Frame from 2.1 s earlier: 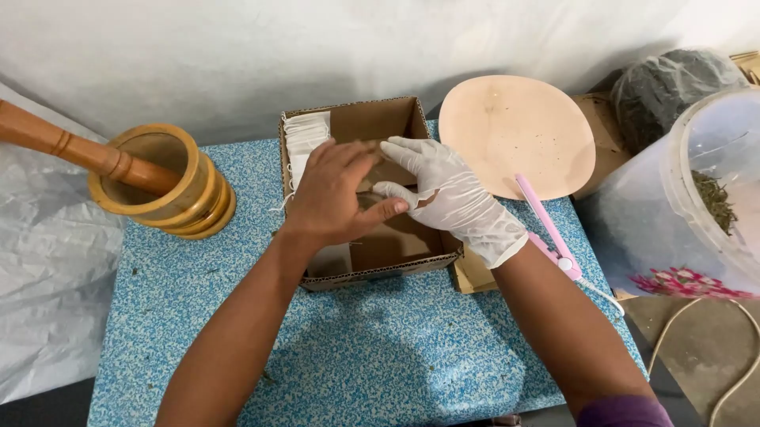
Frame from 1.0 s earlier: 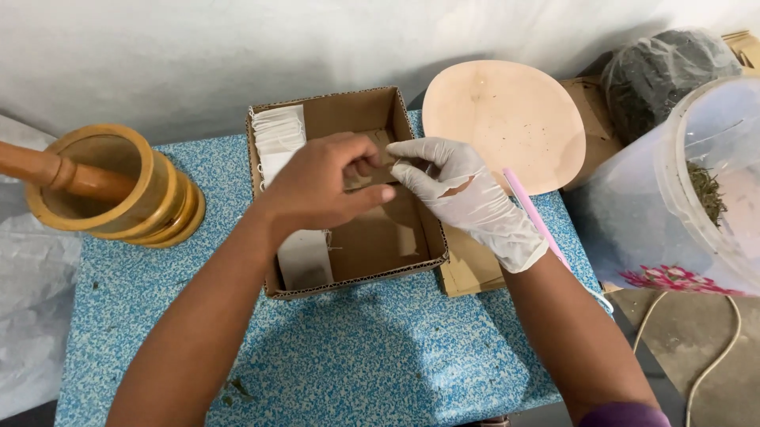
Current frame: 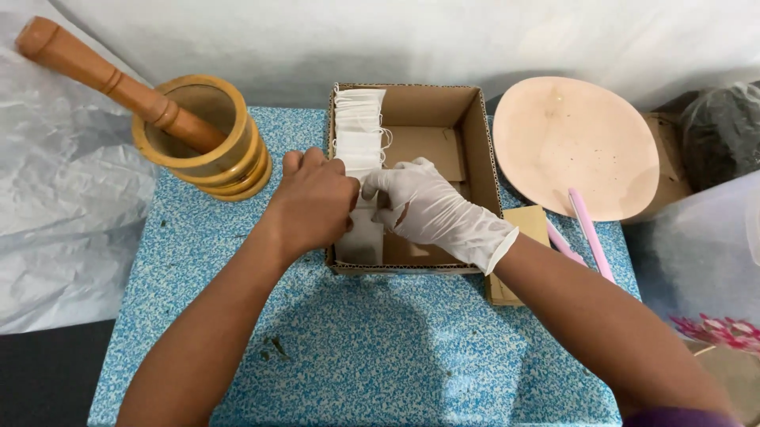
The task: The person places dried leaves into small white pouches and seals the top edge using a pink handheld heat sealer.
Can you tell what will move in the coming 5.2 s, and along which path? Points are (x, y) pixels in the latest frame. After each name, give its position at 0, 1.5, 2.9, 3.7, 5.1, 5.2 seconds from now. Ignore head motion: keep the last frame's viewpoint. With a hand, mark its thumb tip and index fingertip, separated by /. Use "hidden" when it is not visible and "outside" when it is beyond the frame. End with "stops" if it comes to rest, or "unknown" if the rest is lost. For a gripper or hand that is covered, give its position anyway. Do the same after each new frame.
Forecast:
small white pouch: hidden (367, 205) (413, 190) (412, 163) (396, 183) (391, 185)
left hand: (345, 220)/(339, 207) (348, 219)/(346, 207) (406, 172)/(408, 165) (360, 231)/(351, 116) (389, 233)/(382, 145) (390, 232)/(379, 150)
right hand: (371, 220)/(369, 203) (373, 207)/(359, 179) (413, 167)/(406, 141) (435, 143)/(428, 128) (384, 148)/(391, 141) (388, 165)/(390, 137)

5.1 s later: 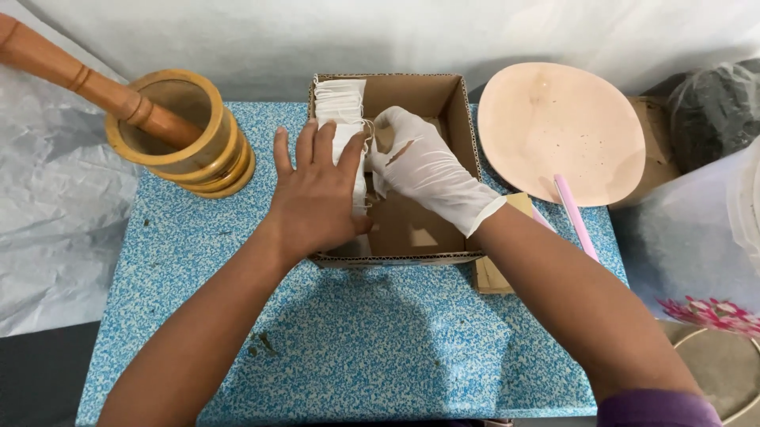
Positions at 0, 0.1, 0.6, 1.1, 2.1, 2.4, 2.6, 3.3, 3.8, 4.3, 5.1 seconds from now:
pink handheld heat sealer: (572, 222) (572, 222) (572, 222) (652, 259) (676, 261) (712, 250) (706, 227) (453, 160) (443, 140) (437, 154) (429, 142)
left hand: (371, 226)/(360, 138) (372, 225)/(358, 143) (435, 239)/(425, 151) (553, 249)/(598, 216) (560, 234)/(594, 208) (587, 235)/(623, 201) (567, 210)/(603, 173) (395, 171)/(393, 121) (384, 182)/(357, 166) (374, 178)/(360, 182) (372, 161)/(371, 156)
right hand: (363, 141)/(371, 134) (368, 158)/(370, 129) (445, 175)/(442, 137) (585, 263)/(610, 226) (636, 281)/(636, 261) (646, 273)/(648, 245) (625, 245)/(630, 213) (416, 183)/(407, 106) (416, 158)/(424, 106) (415, 175)/(408, 126) (424, 160)/(415, 124)

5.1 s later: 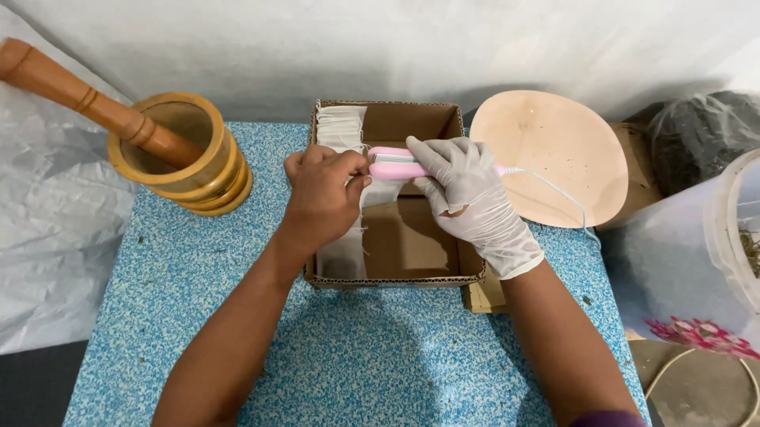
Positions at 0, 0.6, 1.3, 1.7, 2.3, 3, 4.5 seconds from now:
left hand: (366, 179)/(365, 175) (356, 172)/(345, 154) (357, 179)/(350, 163) (358, 179)/(353, 165) (366, 184)/(354, 160) (364, 182)/(355, 163) (382, 185)/(374, 152)

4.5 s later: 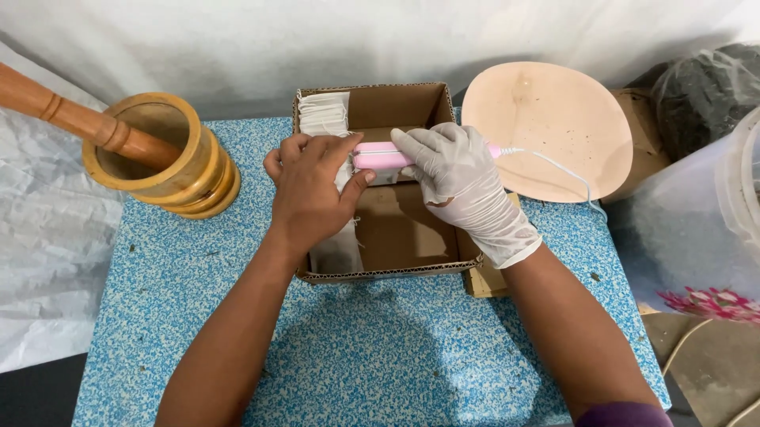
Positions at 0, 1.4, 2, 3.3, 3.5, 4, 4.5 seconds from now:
left hand: (368, 173)/(358, 139) (375, 171)/(362, 153) (362, 174)/(356, 127) (373, 184)/(362, 139) (380, 182)/(362, 150) (378, 176)/(363, 153) (377, 172)/(359, 155)
right hand: (400, 169)/(389, 137) (399, 172)/(403, 139) (396, 174)/(404, 147) (395, 179)/(398, 144) (395, 179)/(398, 145) (390, 176)/(395, 126) (388, 176)/(408, 145)

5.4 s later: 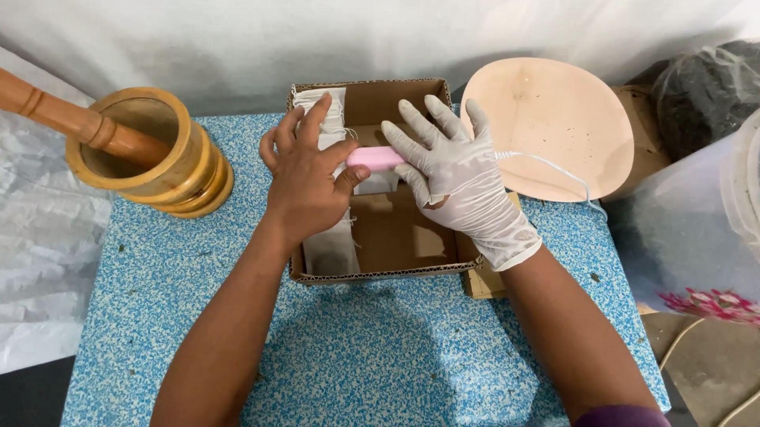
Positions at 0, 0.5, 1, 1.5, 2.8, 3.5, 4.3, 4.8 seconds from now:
right hand: (396, 168)/(381, 126) (388, 181)/(384, 128) stops

